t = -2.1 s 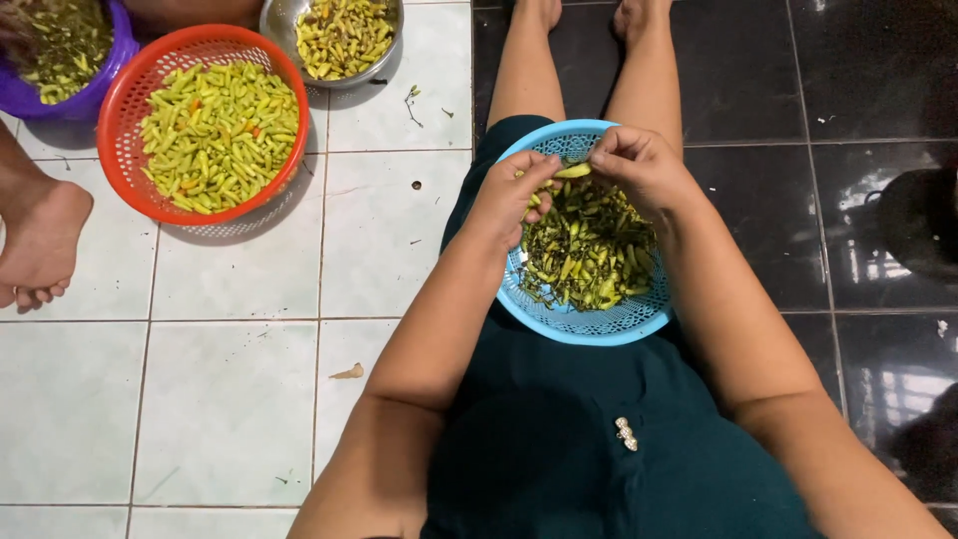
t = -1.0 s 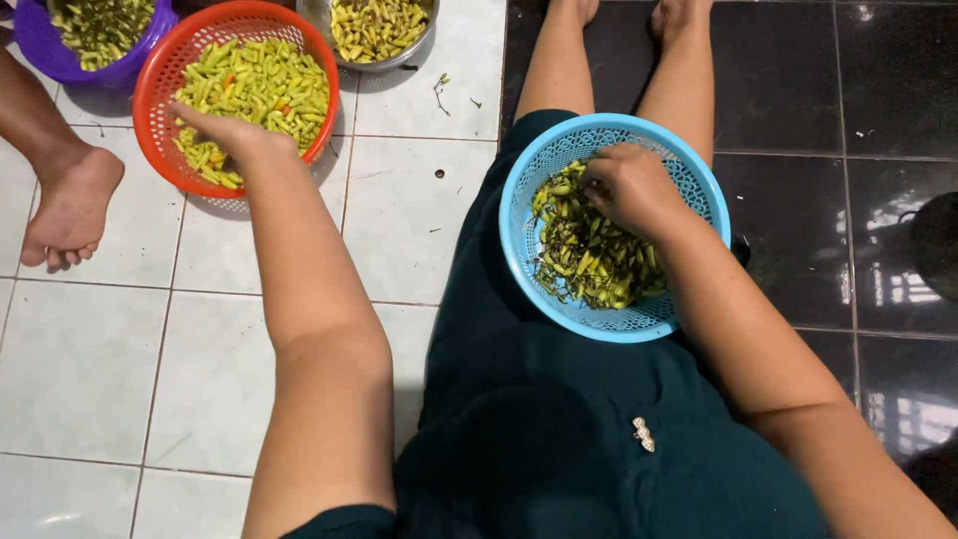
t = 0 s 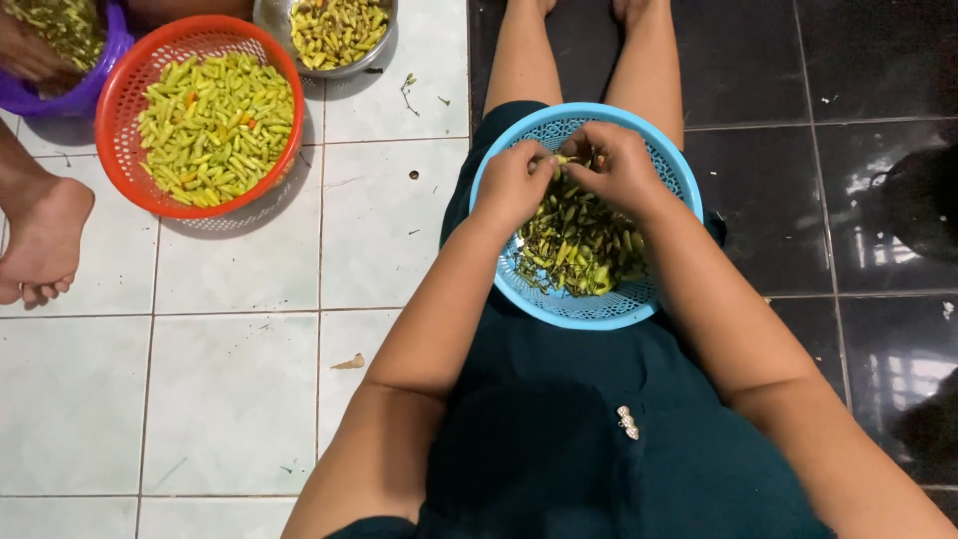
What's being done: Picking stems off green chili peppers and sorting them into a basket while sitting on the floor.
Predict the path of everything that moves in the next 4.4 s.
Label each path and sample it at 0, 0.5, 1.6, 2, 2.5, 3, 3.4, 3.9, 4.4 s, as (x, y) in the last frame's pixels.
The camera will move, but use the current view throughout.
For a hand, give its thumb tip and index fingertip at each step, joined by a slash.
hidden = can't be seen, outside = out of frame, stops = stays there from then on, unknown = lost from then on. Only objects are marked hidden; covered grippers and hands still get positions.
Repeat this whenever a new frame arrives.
left hand: (555, 163)/(551, 160) (548, 159)/(547, 154) (560, 152)/(563, 158) (554, 158)/(552, 159) (532, 151)/(542, 157) (541, 149)/(542, 156) (555, 158)/(552, 163) (561, 170)/(555, 173) (537, 149)/(543, 160)
right hand: (567, 165)/(567, 152) (568, 153)/(572, 154) (556, 162)/(556, 148) (565, 147)/(571, 154) (570, 216)/(568, 213) (566, 211)/(564, 207) (576, 167)/(571, 165) (567, 154)/(578, 161) (570, 172)/(569, 175)

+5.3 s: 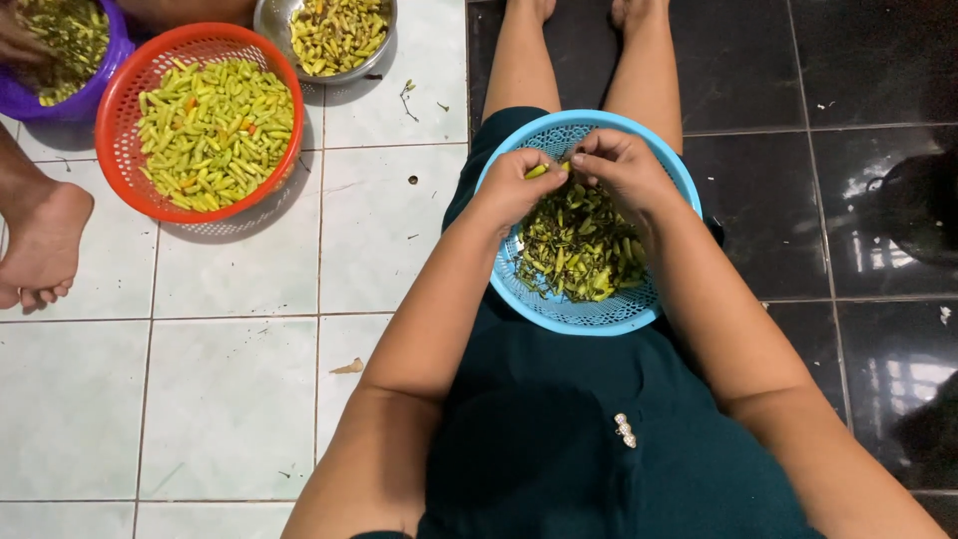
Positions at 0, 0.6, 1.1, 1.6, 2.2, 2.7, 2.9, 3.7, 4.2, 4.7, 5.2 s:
long yellow-green chili pepper: hidden hidden hidden hidden hidden (576, 167) (579, 161) (568, 154) (569, 148) (541, 138) hidden
left hand: (565, 174)/(558, 174) (545, 158)/(545, 169) (554, 158)/(556, 164) (564, 177)/(562, 170) (552, 158)/(550, 163) (559, 155)/(552, 167) (566, 161)/(554, 173) (559, 158)/(552, 169) (555, 155)/(549, 161) (522, 146)/(519, 149) (90, 183)/(127, 150)
right hand: (571, 158)/(582, 157) (580, 169)/(582, 156) (583, 169)/(580, 156) (569, 160)/(575, 156) (587, 185)/(579, 182) (579, 172)/(580, 161) (578, 167)/(574, 152) (585, 141)/(580, 139) (590, 135)/(596, 143) (551, 165)/(561, 169) (562, 170)/(562, 169)

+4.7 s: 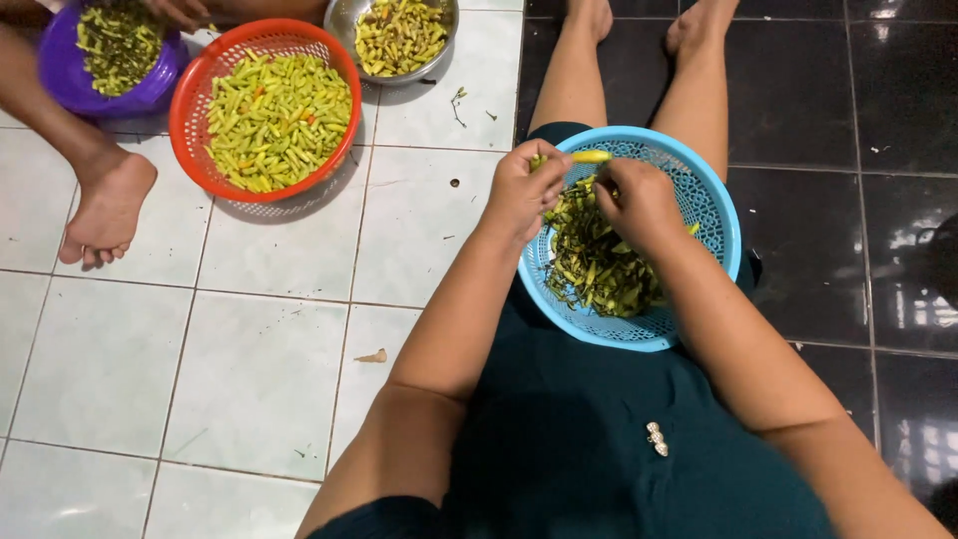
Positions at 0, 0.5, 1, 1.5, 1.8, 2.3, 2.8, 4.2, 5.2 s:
left hand: (570, 161)/(567, 164) (170, 159)/(202, 133) (628, 178)/(635, 158) (581, 161)/(597, 168) (603, 194)/(608, 192) (598, 197)/(601, 190) (598, 199)/(602, 196) (601, 196)/(601, 195) (592, 189)/(593, 187)
right hand: (595, 183)/(604, 187) (606, 188)/(605, 188) (626, 217)/(622, 216) (620, 219)/(624, 207) (616, 212)/(619, 206) (639, 184)/(637, 168) (612, 208)/(617, 203) (610, 206)/(616, 198) (641, 210)/(650, 206)

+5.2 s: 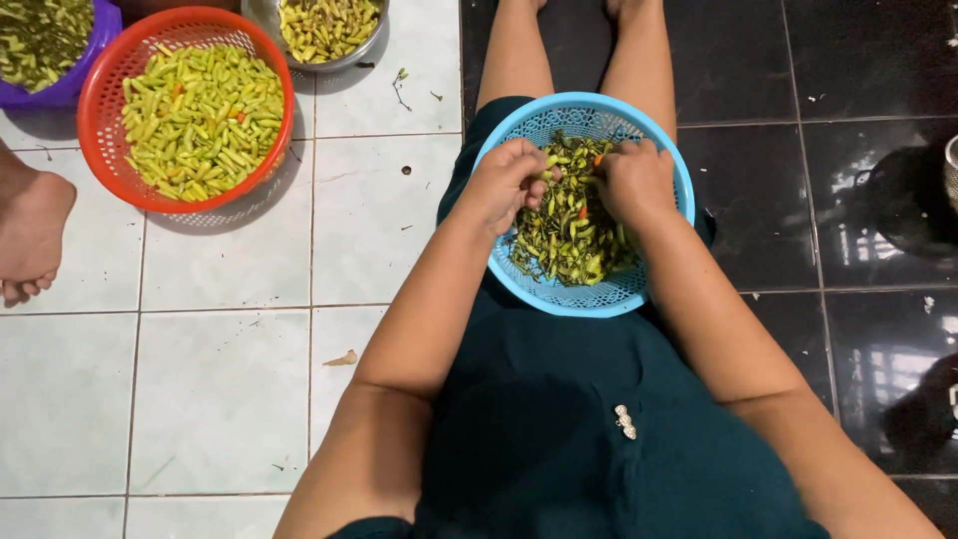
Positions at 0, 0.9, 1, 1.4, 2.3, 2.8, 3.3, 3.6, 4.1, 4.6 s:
orange chili pepper: hidden hidden hidden hidden (580, 214) (578, 212) (576, 209) (574, 203) (570, 192) (567, 182)
left hand: (544, 162)/(544, 160) (553, 167)/(553, 171) (555, 168)/(552, 171) (530, 147)/(538, 158) (578, 197)/(572, 195) (576, 193)/(564, 202) (577, 204)/(569, 214) (552, 168)/(550, 184) (571, 178)/(562, 186) (567, 184)/(546, 193)
right hand: (596, 179)/(604, 175) (575, 167)/(581, 172) (583, 159)/(589, 169) (586, 241)/(567, 222) (576, 188)/(586, 178) (575, 178)/(588, 185) (613, 154)/(618, 146) (585, 209)/(579, 200) (573, 187)/(581, 187) (590, 160)/(606, 173)

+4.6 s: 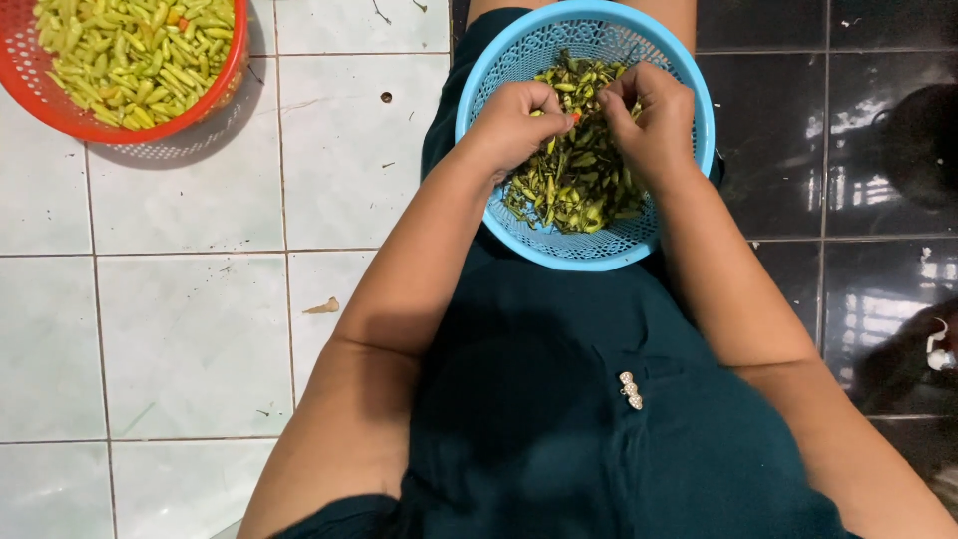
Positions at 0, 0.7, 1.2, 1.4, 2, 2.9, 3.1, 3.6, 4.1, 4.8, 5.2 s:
orange chili pepper: (575, 117) (555, 112) (540, 108) (535, 107) (535, 108) (535, 109) (531, 107) (529, 105) (528, 102) (552, 131) (547, 120)
green chili pepper: hidden (585, 119) (581, 116) (579, 117) (531, 118) hidden hidden hidden hidden hidden hidden
yellow-green chili pepper: hidden hidden hidden hidden hidden hidden hidden hidden (572, 121) (583, 140) (582, 122)
left hand: (575, 119)/(550, 130) (570, 94)/(559, 115) (579, 112)/(571, 119) (577, 116)/(559, 123) (560, 80)/(547, 98) (581, 119)/(576, 119) (572, 111)/(565, 121) (562, 80)/(558, 102) (573, 104)/(567, 112) (584, 152)/(568, 152) (585, 132)/(563, 141)
right hand: (603, 90)/(620, 106) (588, 125)/(600, 111) (590, 117)/(600, 123) (590, 116)/(603, 125) (591, 149)/(592, 131) (579, 123)/(586, 115) (598, 108)/(591, 103) (550, 190)/(535, 171) (581, 119)/(593, 116) (588, 121)/(591, 126) (596, 100)/(610, 119)

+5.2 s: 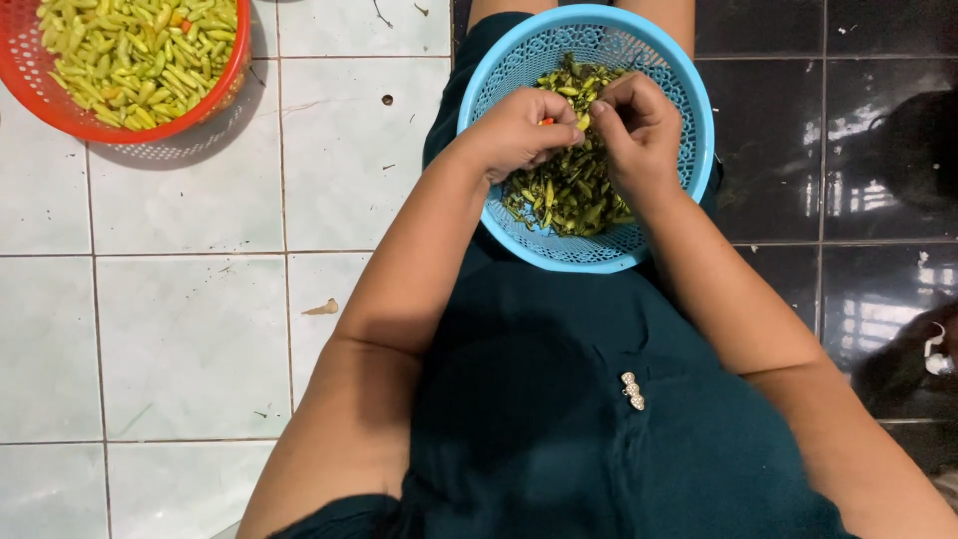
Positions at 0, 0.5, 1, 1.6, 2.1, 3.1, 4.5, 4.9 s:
left hand: (585, 134)/(564, 143) (576, 128)/(574, 141) (577, 138)/(573, 149) (568, 87)/(559, 121) (552, 70)/(544, 95) (581, 113)/(574, 134) outside (567, 14)/(552, 5)
right hand: (596, 102)/(610, 120) (593, 100)/(598, 101) (595, 110)/(607, 117) (557, 223)/(540, 204) (558, 193)/(536, 180) (602, 100)/(606, 107) (553, 162)/(546, 159) (597, 123)/(586, 120)

